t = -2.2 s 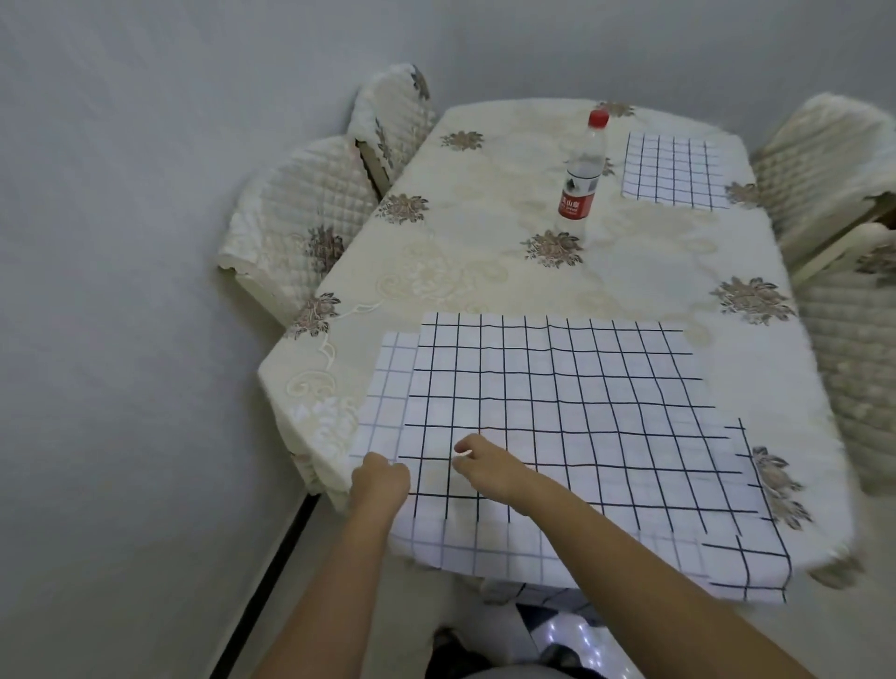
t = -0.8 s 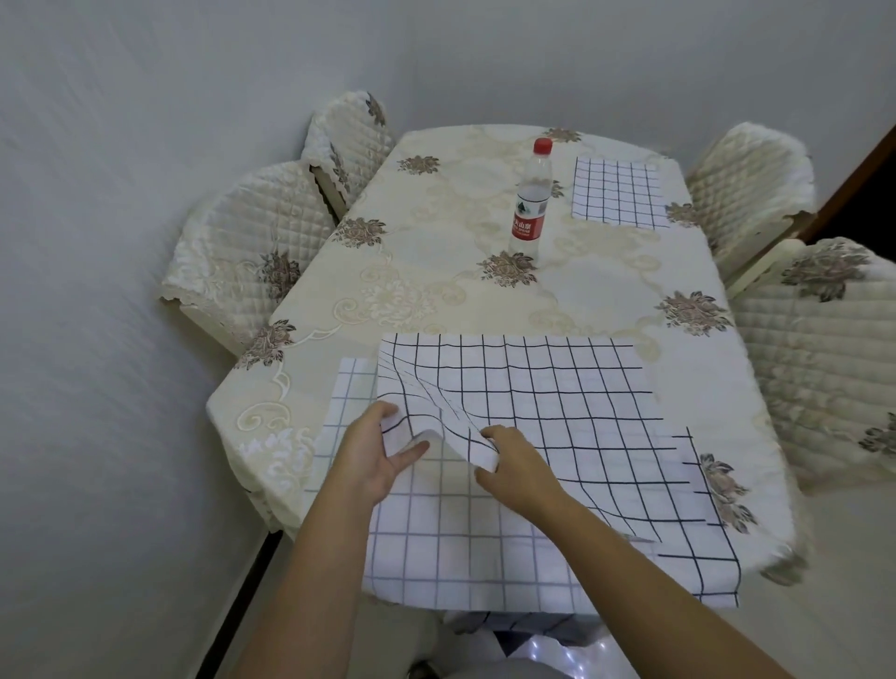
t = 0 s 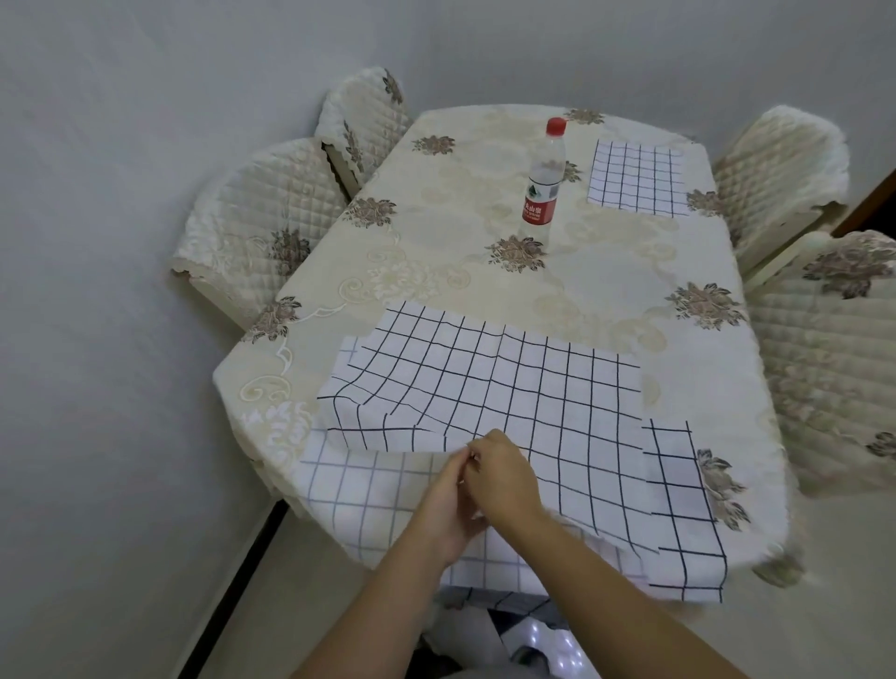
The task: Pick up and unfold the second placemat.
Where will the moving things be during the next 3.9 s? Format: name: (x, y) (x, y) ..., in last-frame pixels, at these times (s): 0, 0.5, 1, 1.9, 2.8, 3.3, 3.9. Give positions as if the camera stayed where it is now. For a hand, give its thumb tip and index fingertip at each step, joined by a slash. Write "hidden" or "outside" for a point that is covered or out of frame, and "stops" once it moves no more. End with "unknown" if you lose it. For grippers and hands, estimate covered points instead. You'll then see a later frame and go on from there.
white placemat with black grid: (504, 406) (448, 424) (418, 457) (393, 449) (503, 327) (576, 300) (537, 415)
left hand: (469, 448)/(503, 455) (378, 483)/(390, 484) (334, 502)/(330, 504) (267, 493)/(282, 502) (369, 263)/(374, 253) (421, 286)/(433, 285) (422, 449)/(403, 437)
right hand: (471, 449)/(465, 456) (449, 451)/(443, 435) (470, 424)/(468, 408) (476, 392)/(485, 403) (644, 231)/(640, 239) (737, 287)/(734, 300) (659, 459)/(668, 476)

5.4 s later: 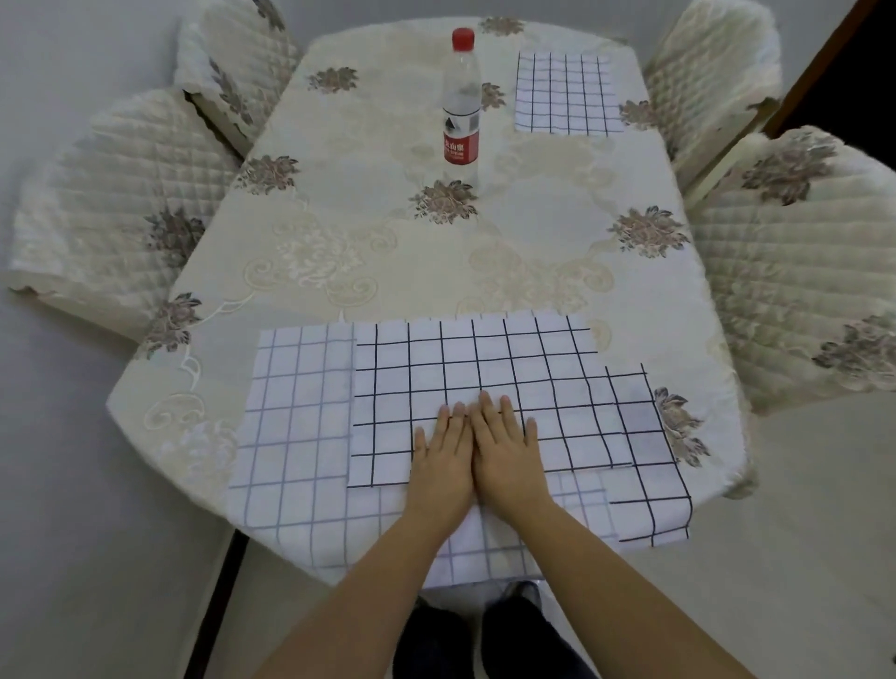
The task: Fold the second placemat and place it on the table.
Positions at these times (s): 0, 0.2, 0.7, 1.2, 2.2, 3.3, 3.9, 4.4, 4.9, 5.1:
left hand: (471, 465)/(465, 417) (466, 453)/(455, 430) (399, 427)/(386, 422) (430, 395)/(421, 371) (402, 361)/(389, 343) (460, 419)/(448, 398) (422, 429)/(408, 405) (422, 448)/(413, 419) (442, 510)/(467, 461) (431, 502)/(451, 476)
right hand: (471, 463)/(479, 424) (480, 438)/(487, 418) (566, 428)/(582, 411) (503, 385)/(510, 355) (552, 337)/(558, 311) (476, 426)/(487, 390) (554, 420)/(571, 399) (560, 443)/(571, 403) (522, 494)/(505, 441) (538, 485)/(523, 458)

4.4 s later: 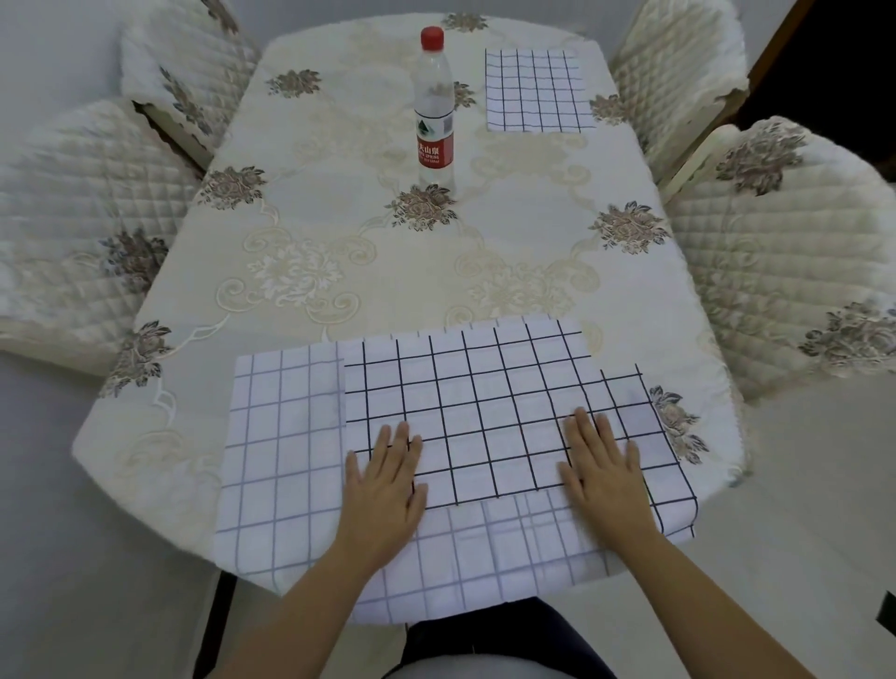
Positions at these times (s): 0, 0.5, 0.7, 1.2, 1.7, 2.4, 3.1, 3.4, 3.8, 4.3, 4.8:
white placemat with black grid: (473, 413) (476, 408) (478, 402) (450, 374) (556, 391) outside outside outside outside outside outside
left hand: (422, 470)/(409, 439) (447, 531)/(469, 479) (435, 525)/(455, 497) (390, 395)/(399, 395) (491, 344)/(478, 350) outside outside outside outside outside outside
right hand: (562, 453)/(569, 410) (527, 507)/(506, 454) (542, 496)/(526, 470) (528, 390)/(524, 377) (674, 370)/(670, 376) outside outside outside outside outside outside

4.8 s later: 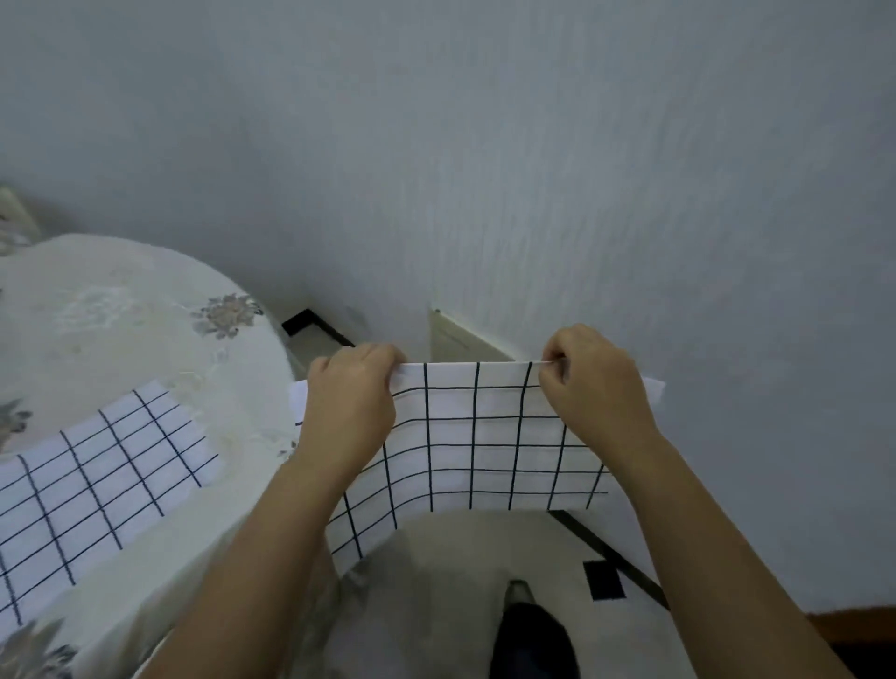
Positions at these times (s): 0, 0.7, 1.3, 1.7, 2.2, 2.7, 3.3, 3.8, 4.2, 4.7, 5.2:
white placemat with black grid: (462, 441) (329, 295) (159, 265) (42, 299) outside outside (31, 367) (40, 370) (61, 374) (57, 369) (40, 368)
left hand: (366, 377)/(394, 367) (239, 244)/(246, 236) (48, 210)/(56, 216) outside outside outside outside outside outside outside (3, 340)/outside
right hand: (560, 364)/(555, 368) (342, 184)/(342, 191) (160, 154)/(156, 162) (8, 165)/(2, 174) outside (19, 283)/outside (32, 323)/(16, 342) (16, 347)/outside outside outside outside

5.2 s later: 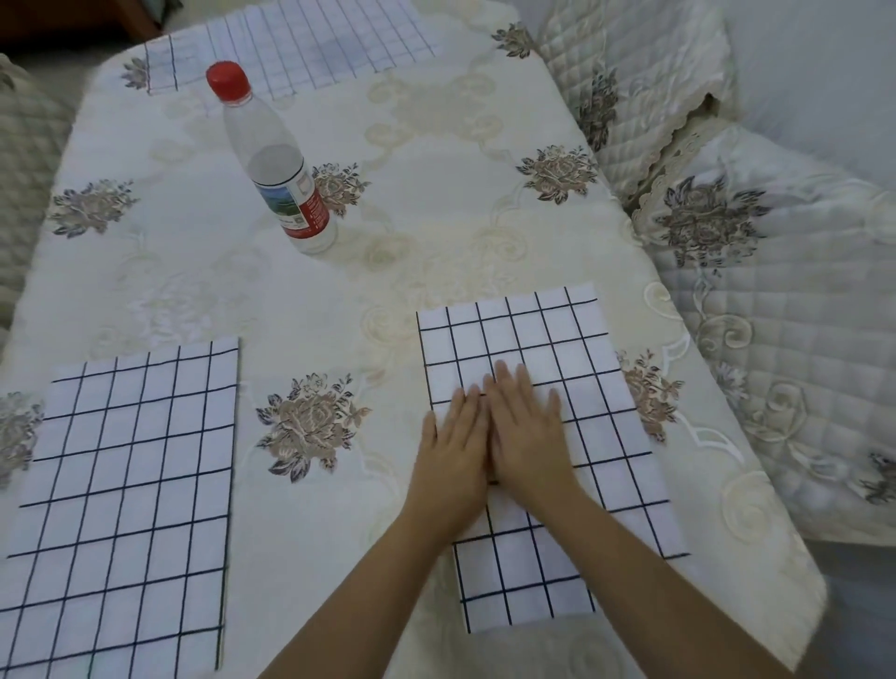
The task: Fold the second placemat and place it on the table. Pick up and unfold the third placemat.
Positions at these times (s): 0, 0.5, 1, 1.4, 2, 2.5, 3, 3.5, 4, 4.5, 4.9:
white placemat with black grid: (539, 437) (533, 440) (540, 436) (528, 418) stops
left hand: (479, 453)/(478, 409) (437, 498)/(437, 454) (466, 568)/(460, 510) (341, 611)/(365, 576) outside outside outside outside outside outside outside
right hand: (492, 424)/(496, 382) (585, 455)/(601, 429) (584, 525)/(594, 484) (479, 576)/(469, 549) outside outside outside outside outside outside outside

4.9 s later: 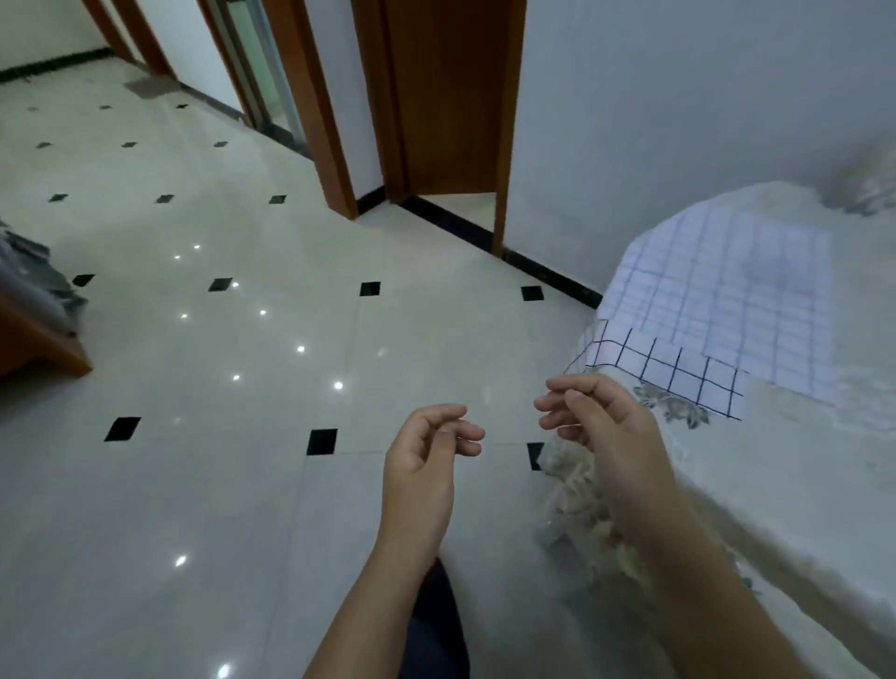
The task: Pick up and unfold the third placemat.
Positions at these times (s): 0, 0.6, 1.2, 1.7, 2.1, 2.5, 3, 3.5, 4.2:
white placemat with black grid and pale reverse: (728, 294) (728, 294) (728, 294) (728, 294) (728, 294) (716, 282) (704, 288) (692, 303) (681, 323)
left hand: (450, 422)/(473, 410) (563, 184)/(580, 177) (688, 189)/(702, 184) (672, 288)/(693, 303) (658, 295)/(674, 313) (683, 287)/(697, 305) (755, 264)/(753, 280) (743, 226)/(721, 246) (685, 248)/(685, 241)
right hand: (565, 390)/(542, 386) (630, 196)/(617, 181) (732, 200)/(726, 189) (707, 301)/(704, 307) (680, 309)/(673, 310) (696, 305)/(688, 311) (781, 276)/(773, 291) (735, 220)/(726, 220) (686, 316)/(680, 322)

